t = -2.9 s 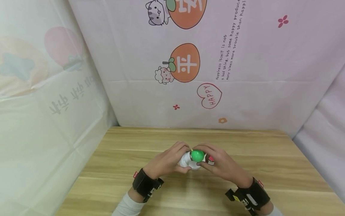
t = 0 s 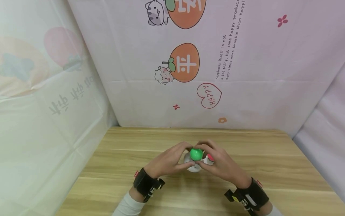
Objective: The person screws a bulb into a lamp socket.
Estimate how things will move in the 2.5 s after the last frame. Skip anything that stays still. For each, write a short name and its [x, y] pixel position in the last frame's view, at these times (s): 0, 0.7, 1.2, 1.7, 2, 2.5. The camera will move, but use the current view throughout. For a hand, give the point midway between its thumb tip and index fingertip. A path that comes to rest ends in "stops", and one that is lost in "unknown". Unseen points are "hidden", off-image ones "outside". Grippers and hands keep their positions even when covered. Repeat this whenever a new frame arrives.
green light bulb: [196, 154] [194, 155] [184, 150] [176, 146] [175, 147] [175, 149]
white round lamp socket: [190, 160] [192, 162] [185, 158] [177, 154] [176, 154] [176, 157]
left hand: [198, 158] [198, 157] [189, 151] [180, 147] [179, 148] [179, 151]
right hand: [199, 156] [198, 157] [205, 153] [209, 149] [210, 148] [211, 148]

